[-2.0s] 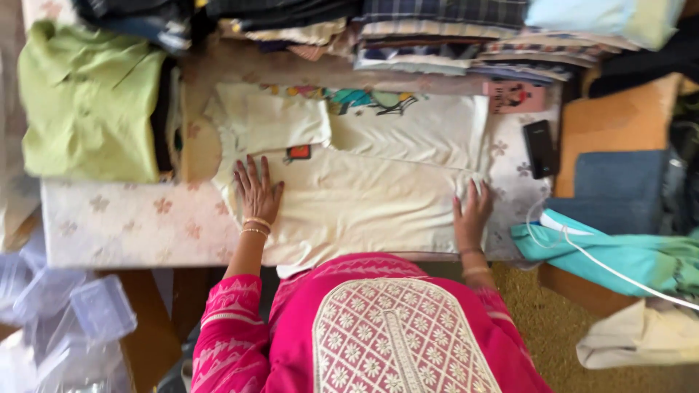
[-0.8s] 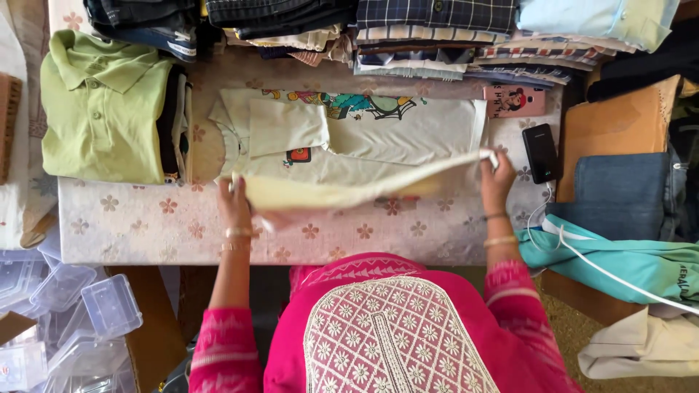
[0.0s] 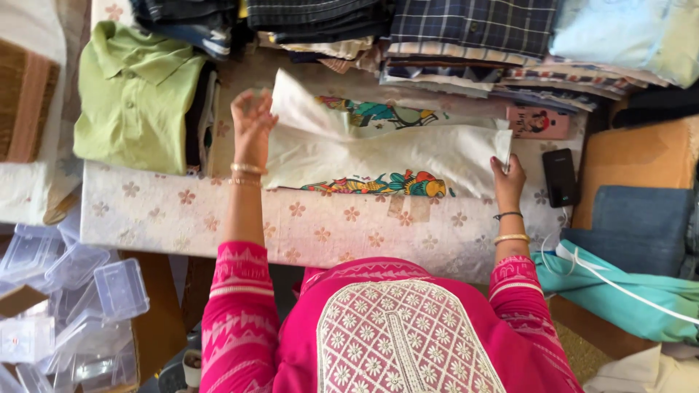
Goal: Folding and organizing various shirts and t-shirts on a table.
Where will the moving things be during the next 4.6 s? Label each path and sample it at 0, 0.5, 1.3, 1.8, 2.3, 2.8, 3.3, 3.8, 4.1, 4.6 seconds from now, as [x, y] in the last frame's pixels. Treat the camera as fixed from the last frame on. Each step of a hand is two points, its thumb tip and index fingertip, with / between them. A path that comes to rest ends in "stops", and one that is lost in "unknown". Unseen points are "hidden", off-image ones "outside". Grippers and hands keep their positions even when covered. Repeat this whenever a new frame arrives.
left hand: [268, 116]/[248, 94] [258, 182]/[246, 174] [241, 182]/[238, 181] [240, 188]/[237, 184] [235, 192]/[232, 187] [240, 197]/[238, 191] [243, 192]/[240, 189] [265, 183]/[250, 168] [371, 215]/[376, 189] [295, 203]/[284, 177]
right hand: [490, 158]/[497, 156] [493, 176]/[501, 179] [513, 178]/[515, 176] [510, 187]/[511, 184] [501, 187]/[511, 181] [504, 199]/[514, 193] [490, 202]/[501, 192] [487, 202]/[490, 189] [418, 190]/[430, 164] [438, 187]/[456, 165]

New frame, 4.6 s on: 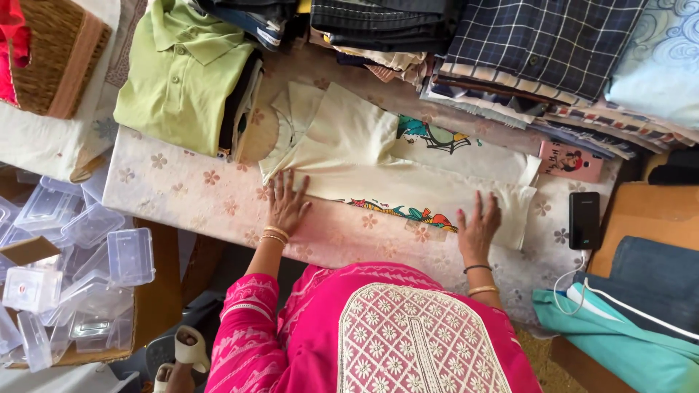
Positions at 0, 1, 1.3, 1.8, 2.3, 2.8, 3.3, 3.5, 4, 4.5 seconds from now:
left hand: [314, 202]/[308, 175] [342, 184]/[343, 159] [342, 184]/[343, 159] [342, 184]/[338, 166] [329, 176]/[322, 163] [325, 175]/[326, 168] [304, 142]/[300, 134] [315, 121]/[314, 108] [354, 148]/[349, 121] [354, 180]/[357, 166]
right hand: [459, 209]/[481, 191] [386, 134]/[395, 114] [374, 127]/[379, 113] [388, 168]/[382, 166] [404, 178]/[397, 175] [421, 203]/[415, 189] stops

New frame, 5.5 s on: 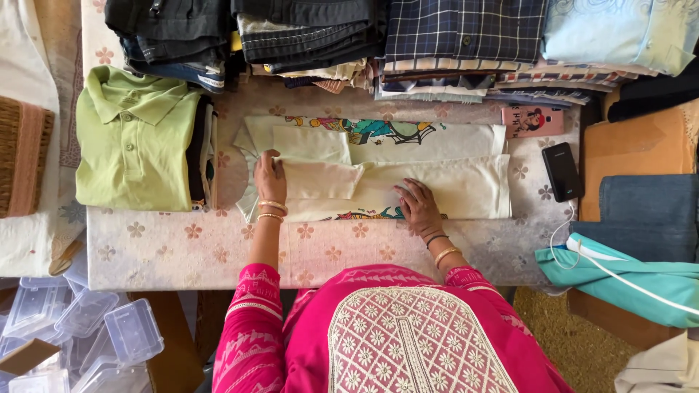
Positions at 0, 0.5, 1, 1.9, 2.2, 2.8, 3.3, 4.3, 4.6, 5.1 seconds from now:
cream t-shirt with colorful print: [372, 168] [369, 169] [369, 169] [356, 167] [353, 165] [357, 168] [330, 170] [332, 167] [332, 168] [365, 178]
left hand: [278, 162]/[276, 153] [352, 191]/[348, 168] [358, 195]/[358, 167] [350, 193]/[350, 164] [349, 193]/[349, 165] [349, 195]/[349, 167] [349, 196]/[350, 168] [349, 194]/[350, 166] [348, 194]/[349, 166] [373, 205]/[373, 188]
right hand: [402, 199]/[396, 186] [401, 199]/[396, 187] [397, 199]/[393, 186] [475, 166]/[506, 154] [472, 165]/[492, 155] [470, 164]/[482, 147] [385, 166]/[400, 148] [403, 232]/[402, 216] [412, 192]/[426, 181] [452, 193]/[459, 185]

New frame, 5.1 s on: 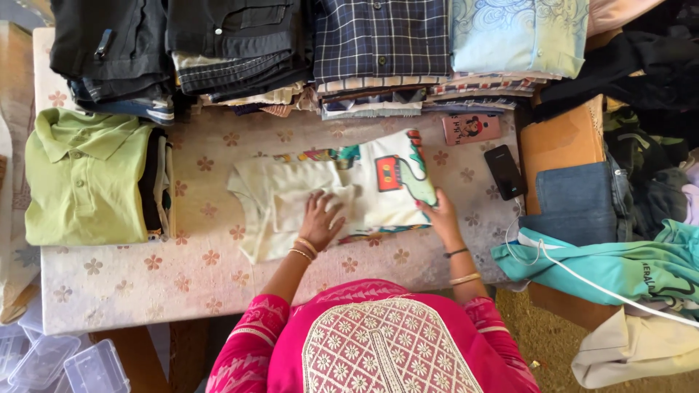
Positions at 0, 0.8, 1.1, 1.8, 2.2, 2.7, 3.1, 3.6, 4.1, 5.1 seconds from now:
cream t-shirt with colorful print: [333, 194] [342, 197] [343, 195] [343, 194] [342, 193] [345, 198] [343, 198] [317, 209] stops
left hand: [342, 219]/[341, 203] [374, 148]/[377, 143] [383, 152]/[382, 141] [377, 155]/[382, 141] [373, 151]/[378, 139] [392, 205]/[391, 177] [365, 222]/[365, 210] [295, 217]/[290, 206] [290, 216]/[262, 196] [327, 227]/[308, 202]
right hand: [417, 201]/[423, 192] [406, 233]/[412, 211] [406, 232]/[412, 210] [408, 232]/[413, 209] [407, 232]/[413, 209] [434, 214]/[440, 204] [427, 202]/[434, 190] [311, 247]/[307, 222] [360, 250]/[349, 232] [329, 206]/[328, 179]

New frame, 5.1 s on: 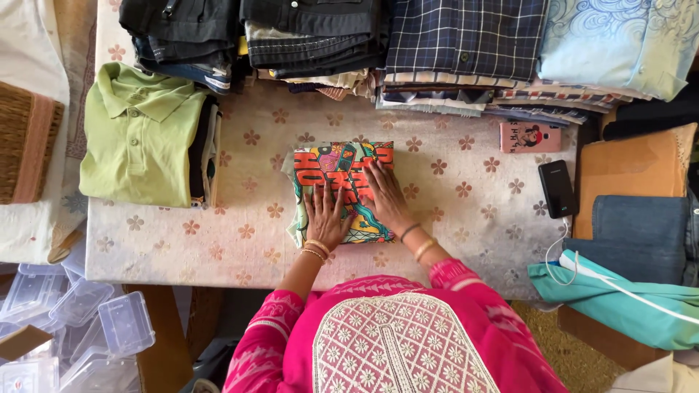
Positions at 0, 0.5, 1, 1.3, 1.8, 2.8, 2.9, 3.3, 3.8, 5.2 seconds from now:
cream t-shirt with colorful print: [343, 192] [343, 192] [343, 192] [344, 193] [338, 209] [370, 192] [369, 193] [375, 201] stops
left hand: [354, 214]/[339, 186] [347, 205]/[336, 177] [331, 185]/[323, 165] [324, 225]/[329, 222] [307, 197]/[332, 192] [338, 219]/[332, 206] [339, 224]/[332, 212] [332, 211]/[317, 200] [335, 158]/[320, 147] [372, 202]/[356, 171]
right hand: [361, 194]/[365, 166] [359, 200]/[368, 167] [384, 196]/[402, 172] [377, 180]/[382, 169] [351, 273]/[339, 252] [404, 215]/[425, 187] [407, 215]/[428, 187] [416, 215]/[434, 194] [413, 153]/[422, 141] [399, 181]/[412, 155]

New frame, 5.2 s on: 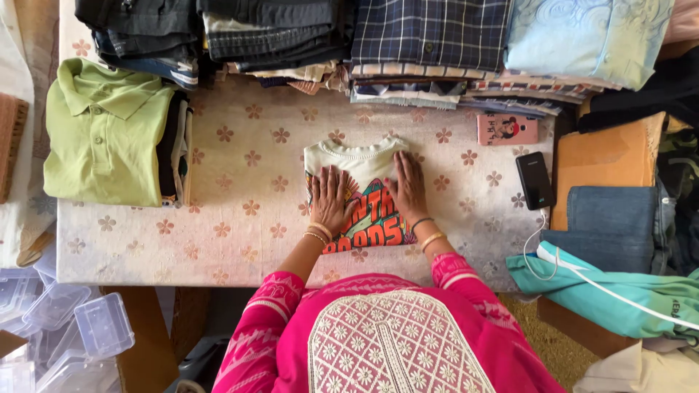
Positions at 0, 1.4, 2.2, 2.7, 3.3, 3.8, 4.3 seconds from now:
left hand: [357, 200]/[340, 169] [320, 145]/[313, 136] [348, 172]/[325, 146] [377, 219]/[359, 186] [333, 207]/[321, 188] [321, 184]/[322, 184] [321, 168]/[318, 157]
right hand: [384, 178]/[397, 151] [406, 136]/[411, 127] [383, 151]/[398, 124] [373, 216]/[389, 185] [399, 204]/[415, 181] [407, 192]/[420, 174] [394, 205]/[407, 182]

